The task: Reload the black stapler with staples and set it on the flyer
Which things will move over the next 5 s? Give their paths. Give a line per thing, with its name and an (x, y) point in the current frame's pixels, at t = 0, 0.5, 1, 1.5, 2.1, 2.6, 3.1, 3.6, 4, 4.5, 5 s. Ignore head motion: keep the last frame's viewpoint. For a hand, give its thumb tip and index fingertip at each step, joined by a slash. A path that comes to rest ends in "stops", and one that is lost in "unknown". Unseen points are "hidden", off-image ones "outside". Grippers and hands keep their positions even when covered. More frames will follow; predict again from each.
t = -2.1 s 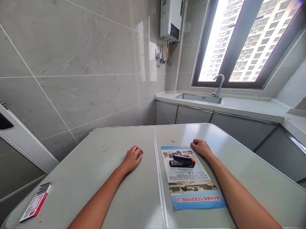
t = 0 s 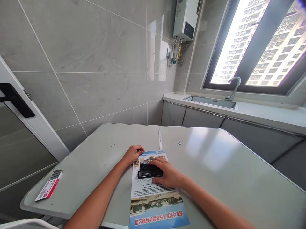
black stapler: (150, 171) (139, 166) (137, 164) (137, 164) (137, 164) (137, 164) (137, 164) (137, 164) (137, 163) (141, 161) (141, 161)
blue and white flyer: (154, 187) (139, 182) (136, 180) (136, 180) (136, 180) (136, 180) (136, 180) (136, 180) (136, 180) (141, 175) (142, 175)
strip of staples: (180, 144) (180, 144) (180, 144) (179, 143) (148, 143) (144, 142) (140, 142) stops
left hand: (144, 151)/(145, 153) (138, 148)/(139, 149) (135, 148)/(135, 147) (133, 147)/(135, 147) (134, 148)/(135, 147) (134, 148)/(135, 147) (134, 148)/(135, 148) (134, 148)/(135, 148) (135, 148)/(136, 148) (134, 147)/(135, 145) (134, 145)/(134, 149)
right hand: (154, 180)/(150, 166) (143, 172)/(141, 164) (146, 161)/(146, 154) (183, 147)/(177, 145) (149, 143)/(148, 143) (141, 143)/(140, 146) (144, 140)/(142, 141) (158, 151)/(157, 154) (141, 171)/(140, 161) (147, 163)/(147, 158) (151, 157)/(153, 164)

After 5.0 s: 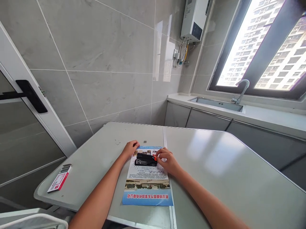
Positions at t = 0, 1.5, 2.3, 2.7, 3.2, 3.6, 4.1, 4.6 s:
black stapler: (146, 160) (144, 161) (150, 160) (155, 162) stops
blue and white flyer: (147, 174) (146, 175) (146, 175) (146, 174) (146, 172) (145, 172) (150, 175) (153, 179)
left hand: (139, 144)/(139, 148) (135, 139)/(137, 141) (138, 142)/(139, 143) (138, 146)/(141, 147) (138, 144)/(139, 146) (138, 145)/(139, 146) (143, 147)/(145, 148) (145, 150)/(148, 149)
right hand: (156, 157)/(159, 164) (148, 164)/(148, 158) (147, 166)/(147, 158) (161, 154)/(161, 151) (160, 157)/(161, 160) (161, 167)/(165, 170) (168, 172)/(171, 173) (169, 160)/(173, 160)

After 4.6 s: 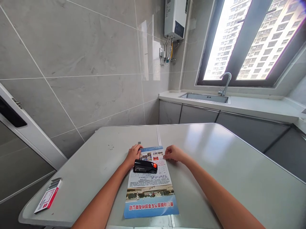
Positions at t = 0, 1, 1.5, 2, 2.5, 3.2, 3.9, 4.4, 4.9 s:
black stapler: (145, 167) (145, 167) (156, 160) (161, 159) (162, 159) (160, 160) (161, 155) (159, 156) (164, 150)
blue and white flyer: (150, 179) (164, 174) stops
left hand: (140, 151)/(143, 150) (144, 153)/(147, 154) (147, 158)/(149, 161) (149, 165)/(149, 161) (150, 167)/(149, 163) (149, 166)/(148, 162) (150, 159)/(150, 150) (148, 158)/(152, 152) (142, 155)/(145, 149)
right hand: (164, 159)/(167, 158) (174, 159)/(181, 158) (161, 166)/(160, 159) (165, 162)/(161, 155) (169, 154)/(176, 161) (163, 157)/(165, 155) (164, 157)/(158, 153) (163, 158)/(157, 157) (167, 153)/(163, 149)

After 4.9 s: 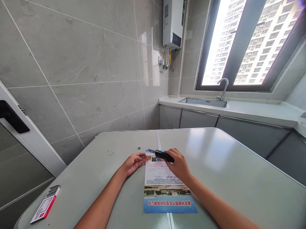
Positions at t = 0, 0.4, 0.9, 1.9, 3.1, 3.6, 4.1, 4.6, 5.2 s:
black stapler: (163, 156) (162, 163) (162, 165) stops
strip of staples: (139, 148) (139, 148) (139, 148) (139, 148) hidden hidden (149, 159) stops
left hand: (142, 161)/(145, 155) (140, 151)/(142, 149) (151, 164)/(151, 167) (139, 153)/(140, 149) (138, 155)/(141, 155) (141, 154)/(145, 155) (149, 159)/(151, 161) (149, 162)/(153, 160) (148, 158)/(151, 161)
right hand: (167, 159)/(163, 155) (163, 166)/(161, 160) (162, 162)/(159, 159) (188, 147)/(186, 147) (189, 147)/(186, 144) (186, 147)/(182, 145) (181, 148)/(177, 146) (180, 149)/(176, 149) (180, 149)/(177, 149)

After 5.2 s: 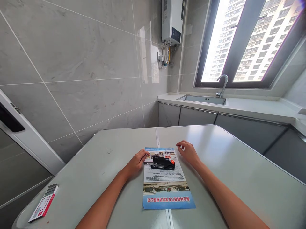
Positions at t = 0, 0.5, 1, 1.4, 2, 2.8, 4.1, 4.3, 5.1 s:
black stapler: (163, 163) (163, 163) (163, 162) (163, 163) (163, 164) (161, 166) (180, 152) (180, 152) (176, 153)
blue and white flyer: (164, 176) (164, 176) (164, 176) (164, 176) (164, 176) (164, 176) (163, 178) (162, 178) (159, 188)
left hand: (147, 156)/(150, 158) (149, 160)/(154, 160) (149, 163)/(153, 162) (150, 165)/(152, 163) (147, 166)/(148, 165) (148, 164)/(151, 162) (149, 159)/(150, 154) (149, 159)/(150, 154) (169, 179)/(173, 167)
right hand: (179, 146)/(176, 147) (179, 146)/(176, 146) (179, 147)/(176, 147) (179, 147)/(176, 148) (178, 147)/(175, 148) (157, 168)/(152, 159) (179, 155)/(171, 148) (178, 154)/(171, 147) (175, 156)/(168, 149)

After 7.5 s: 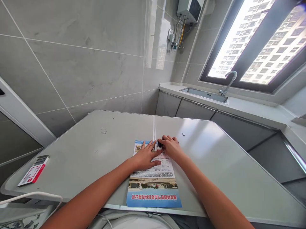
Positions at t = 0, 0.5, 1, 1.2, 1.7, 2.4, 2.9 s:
black stapler: (163, 145) (167, 142) (167, 135) (152, 148) (162, 152) (179, 153) (179, 153)
blue and white flyer: (153, 170) (151, 171) (152, 169) (151, 170) (165, 168) (181, 167) (181, 167)
left hand: (161, 164)/(165, 150) (160, 162)/(164, 150) (152, 142)/(154, 139) (137, 131)/(140, 136) (129, 128)/(136, 135) (130, 128)/(135, 137) (132, 129)/(136, 139)
right hand: (165, 146)/(159, 144) (173, 146)/(169, 143) (169, 139)/(170, 138) (155, 152)/(157, 150) (165, 159)/(163, 153) (184, 140)/(183, 142) (183, 134)/(183, 138)

